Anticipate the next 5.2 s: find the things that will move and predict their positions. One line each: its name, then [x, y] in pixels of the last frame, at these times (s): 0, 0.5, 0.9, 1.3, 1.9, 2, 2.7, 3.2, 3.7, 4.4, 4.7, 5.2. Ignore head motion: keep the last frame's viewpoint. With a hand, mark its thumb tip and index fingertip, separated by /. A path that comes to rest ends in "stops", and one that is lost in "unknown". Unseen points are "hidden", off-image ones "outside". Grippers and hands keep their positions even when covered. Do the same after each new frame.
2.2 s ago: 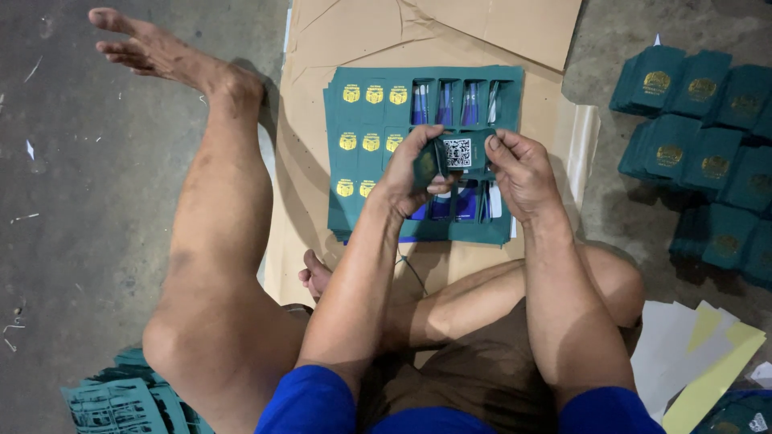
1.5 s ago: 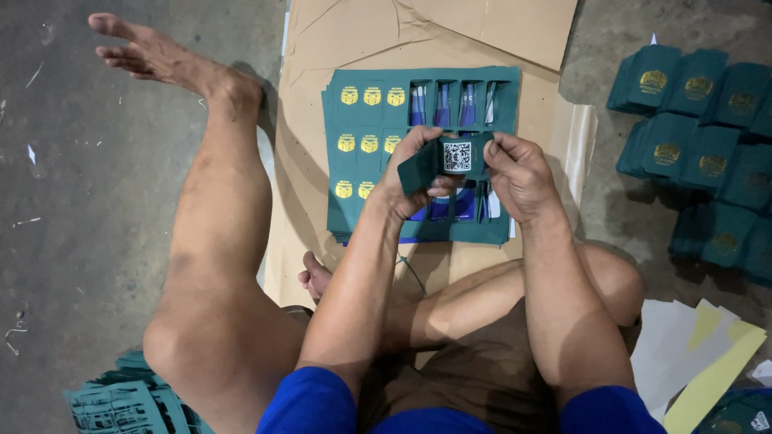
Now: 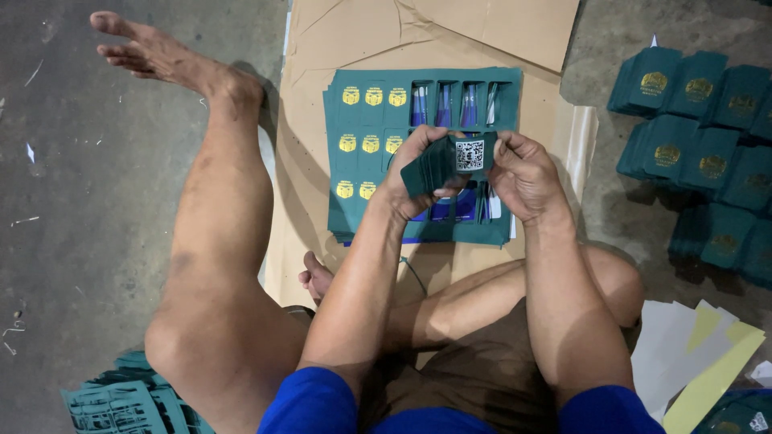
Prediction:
stack of green QR-code tags: [451, 160] [450, 159] [448, 158] [448, 158] [448, 158] [449, 158] [475, 170] [485, 174] [521, 202] [579, 186] [687, 181] [680, 183]
left hand: [441, 129]/[461, 143] [440, 129]/[460, 144] [440, 128]/[459, 144] [439, 128]/[459, 145] [438, 130]/[460, 146] [440, 129]/[460, 145] [476, 133]/[464, 148] [515, 237]/[498, 127] [518, 277]/[557, 228] [564, 283]/[576, 184] [509, 222]/[497, 156] [492, 214]/[487, 161]
right hand: [500, 144]/[489, 139] [499, 146]/[488, 141] [498, 145]/[488, 138] [497, 145]/[485, 139] [494, 147]/[483, 140] [495, 144]/[482, 139] [477, 176]/[457, 151] [491, 175]/[490, 165] [528, 201]/[522, 176] [570, 220]/[592, 205] [660, 197]/[691, 196] [648, 195]/[675, 192]

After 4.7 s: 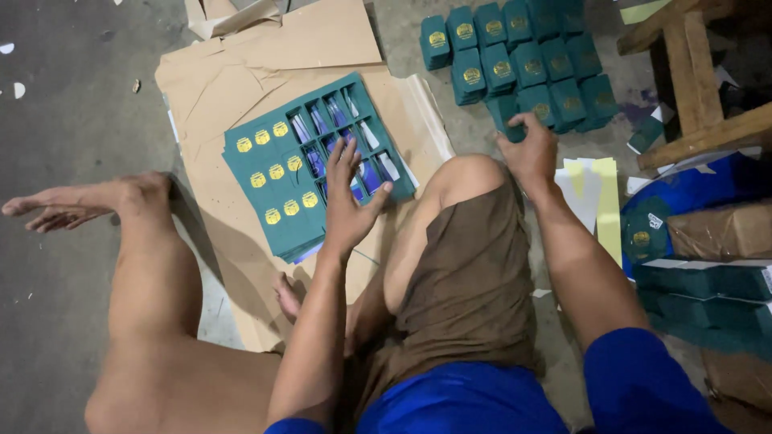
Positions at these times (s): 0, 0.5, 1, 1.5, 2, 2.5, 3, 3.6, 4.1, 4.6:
stack of green die-cut sheets with yellow logos: [318, 164] [318, 164] [318, 164] [318, 164] [294, 167] [323, 156] [306, 144] [288, 141] [288, 146] [281, 149]
left hand: [389, 185]/[352, 140] [378, 189]/[354, 151] [375, 190]/[353, 154] [344, 185]/[325, 164] [221, 188]/[220, 184] [220, 168]/[232, 170] [219, 150]/[233, 153] [205, 159]/[218, 162] [211, 159]/[225, 159] [239, 150]/[229, 139]
right hand: [497, 134]/[513, 123] [500, 143]/[514, 131] [500, 146]/[511, 132] [525, 157]/[523, 136] [463, 122]/[457, 102] [375, 84]/[376, 79] [349, 81]/[342, 73] [269, 100]/[237, 91] [242, 131]/[219, 132] [288, 136]/[285, 134]

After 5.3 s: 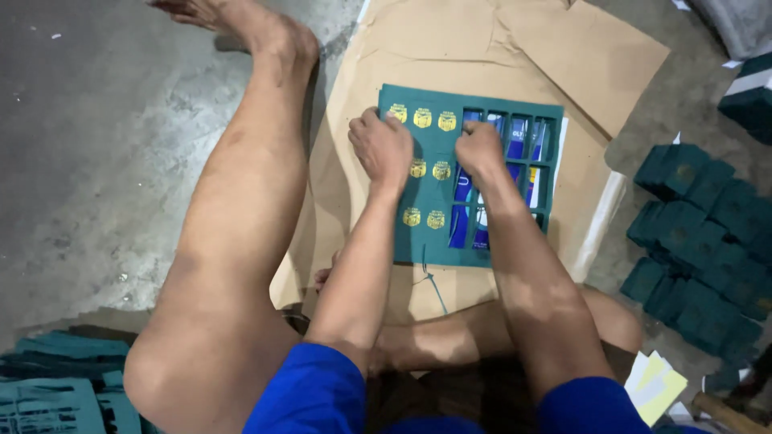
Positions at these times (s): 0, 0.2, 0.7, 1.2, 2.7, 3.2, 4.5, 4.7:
stack of green die-cut sheets with yellow logos: [469, 176] [469, 180] [468, 180] [471, 179] [472, 186] [470, 194] stops
left hand: [390, 115]/[375, 110] [398, 114]/[380, 101] [401, 115]/[378, 102] [404, 114]/[379, 104] [414, 113]/[389, 80] [384, 115]/[386, 124] [449, 81]/[434, 103] [447, 80]/[433, 102]
right hand: [459, 136]/[456, 128] [456, 141]/[465, 131] [459, 135]/[461, 136] [458, 130]/[457, 130] [463, 118]/[447, 122] [451, 125]/[452, 148] [455, 124]/[449, 127] [454, 124]/[445, 127]

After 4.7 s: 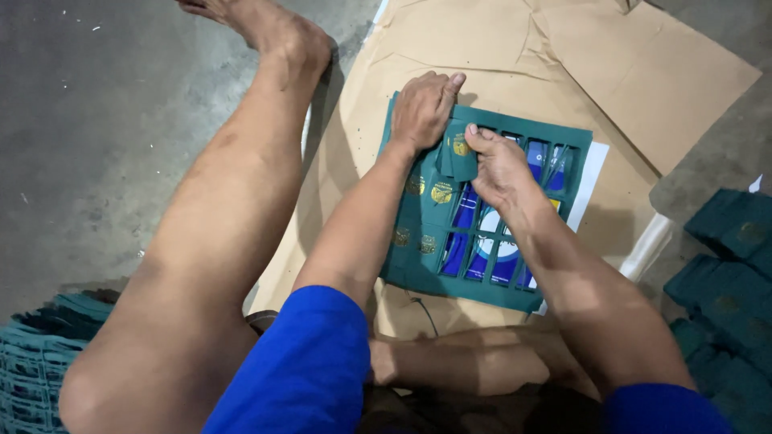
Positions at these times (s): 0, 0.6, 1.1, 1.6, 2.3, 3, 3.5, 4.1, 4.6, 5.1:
stack of green die-cut sheets with yellow logos: [482, 203] [484, 199] [483, 196] [477, 213] [479, 216] [480, 214] [498, 219] [493, 206] [503, 197] [498, 207]
stack of green QR-code tags: [460, 151] [461, 147] [463, 146] [462, 155] [459, 149] [431, 140] [378, 149] [382, 241] [386, 245] [369, 272]
left hand: [458, 77]/[447, 101] [456, 81]/[456, 76] [455, 73]/[447, 95] [444, 68]/[455, 83] [470, 154]/[460, 154] [435, 132]/[439, 128] [388, 147]/[385, 152] [390, 248]/[374, 244] [395, 254]/[377, 250] [375, 280]/[365, 271]
right hand: [469, 126]/[459, 129] [471, 119]/[455, 127] [470, 121]/[457, 129] [470, 130]/[454, 137] [487, 123]/[459, 130] [477, 124]/[459, 130] [597, 276]/[633, 259] [563, 287]/[584, 272] [578, 278]/[588, 269] [582, 278]/[615, 268]

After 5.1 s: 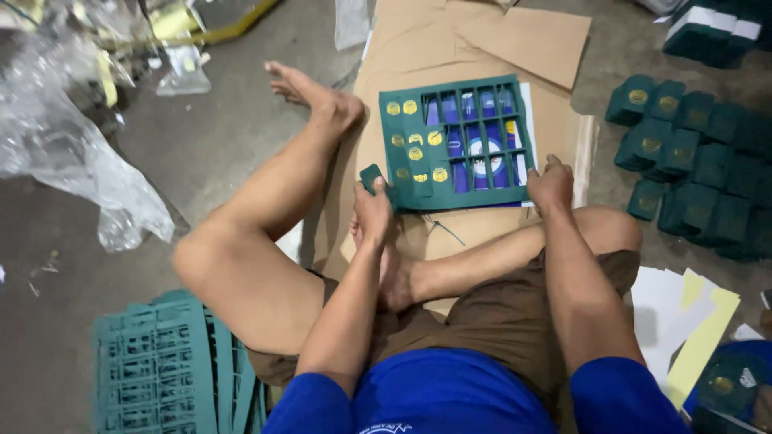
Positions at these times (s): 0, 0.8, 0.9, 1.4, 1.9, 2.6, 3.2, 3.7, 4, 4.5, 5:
stack of green die-cut sheets with yellow logos: [457, 143] [467, 128] stops
stack of green QR-code tags: [373, 180] [484, 363] [466, 350] [424, 226] [471, 112] [459, 110] [463, 119] [470, 114] [469, 115] [466, 118] [455, 114]
left hand: [377, 180]/[371, 186] [486, 383]/[503, 352] [468, 363]/[492, 330] [424, 244]/[400, 167] [454, 86]/[466, 103] [462, 99]/[453, 98] [442, 91]/[457, 108] [444, 93]/[468, 127] [451, 94]/[468, 127] [451, 98]/[476, 118] [445, 87]/[453, 95]
right hand: [530, 171]/[550, 158] outside outside [424, 235]/[414, 212] [478, 111]/[485, 81] [460, 121]/[480, 82] [476, 118]/[476, 123] [495, 98]/[478, 107] [493, 99]/[476, 107] [484, 112]/[472, 120] [482, 111]/[464, 124]

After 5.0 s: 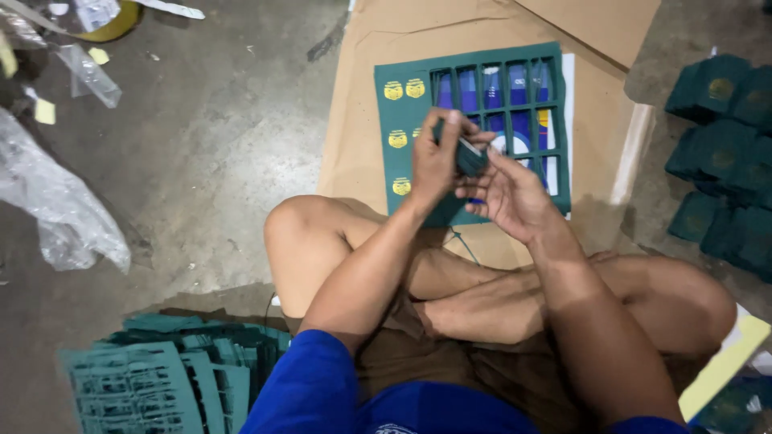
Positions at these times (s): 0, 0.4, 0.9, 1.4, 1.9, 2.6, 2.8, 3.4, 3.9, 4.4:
stack of green QR-code tags: [463, 151] [478, 152] [458, 159] [482, 163] [483, 162] [485, 166] [483, 168] [476, 171] stops
left hand: [451, 116]/[460, 123] [455, 128]/[454, 122] [459, 125]/[461, 138] [454, 136]/[481, 158] [458, 142]/[476, 171] [463, 143]/[470, 177] [463, 143]/[469, 179] [466, 146]/[480, 179] stops
right hand: [499, 150]/[475, 162] [479, 169]/[489, 154] [479, 167]/[477, 152] [507, 149]/[499, 159] [509, 152]/[500, 161] [511, 153]/[500, 162] [515, 153]/[501, 160] [516, 156]/[503, 158] [516, 160]/[509, 161] [518, 161]/[509, 165]

